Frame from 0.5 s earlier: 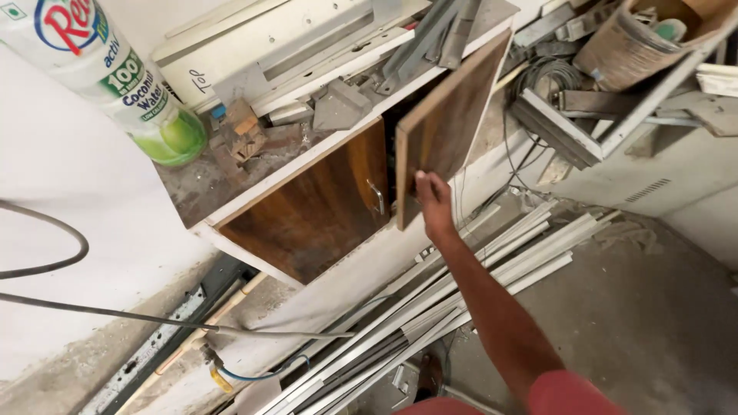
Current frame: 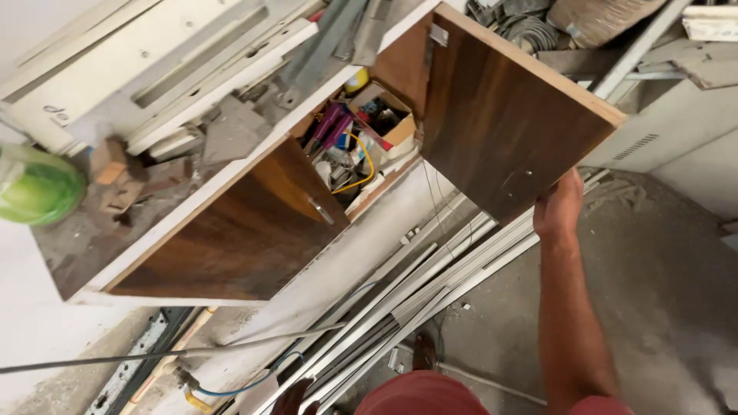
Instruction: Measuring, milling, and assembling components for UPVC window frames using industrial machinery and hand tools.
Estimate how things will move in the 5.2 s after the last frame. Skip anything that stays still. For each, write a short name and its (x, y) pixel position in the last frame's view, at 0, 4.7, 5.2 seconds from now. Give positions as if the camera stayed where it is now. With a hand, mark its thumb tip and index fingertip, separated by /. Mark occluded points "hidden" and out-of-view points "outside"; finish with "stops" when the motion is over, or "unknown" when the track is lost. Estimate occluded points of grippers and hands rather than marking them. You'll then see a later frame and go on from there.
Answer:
dark wooden cabinet door (right-hinged): (507, 118) (458, 136) (458, 136)
right hand: (561, 163)/(551, 155) (262, 144)/(259, 138) (312, 167)/(306, 156)

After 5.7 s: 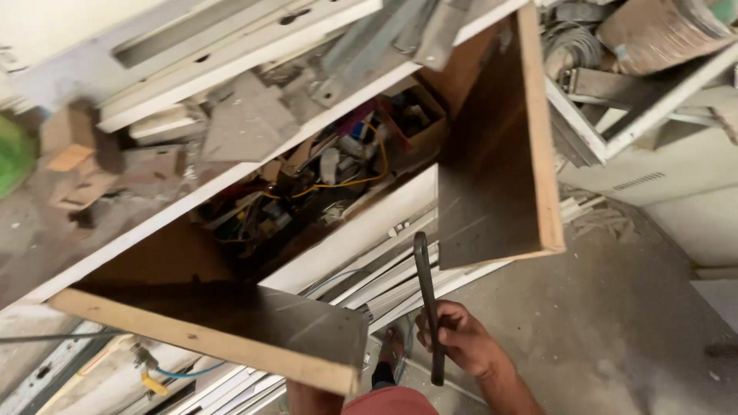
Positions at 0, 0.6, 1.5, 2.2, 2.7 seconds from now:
dark wooden cabinet door (right-hinged): (498, 156) (479, 154) (380, 122) (383, 128) (383, 128)
dark wooden cabinet door (left-hinged): (236, 330) (202, 230) (276, 187) (223, 240) (223, 240)
long dark metal hand tool: (430, 309) (484, 266) (414, 265) (388, 308) outside
left hand: (330, 380)/(327, 372) (334, 224)/(321, 232) (339, 238)/(343, 209) (345, 364)/(345, 319) outside
right hand: (436, 329)/(433, 323) (490, 296)/(493, 240) (425, 297)/(419, 256) (383, 327)/(381, 334) outside

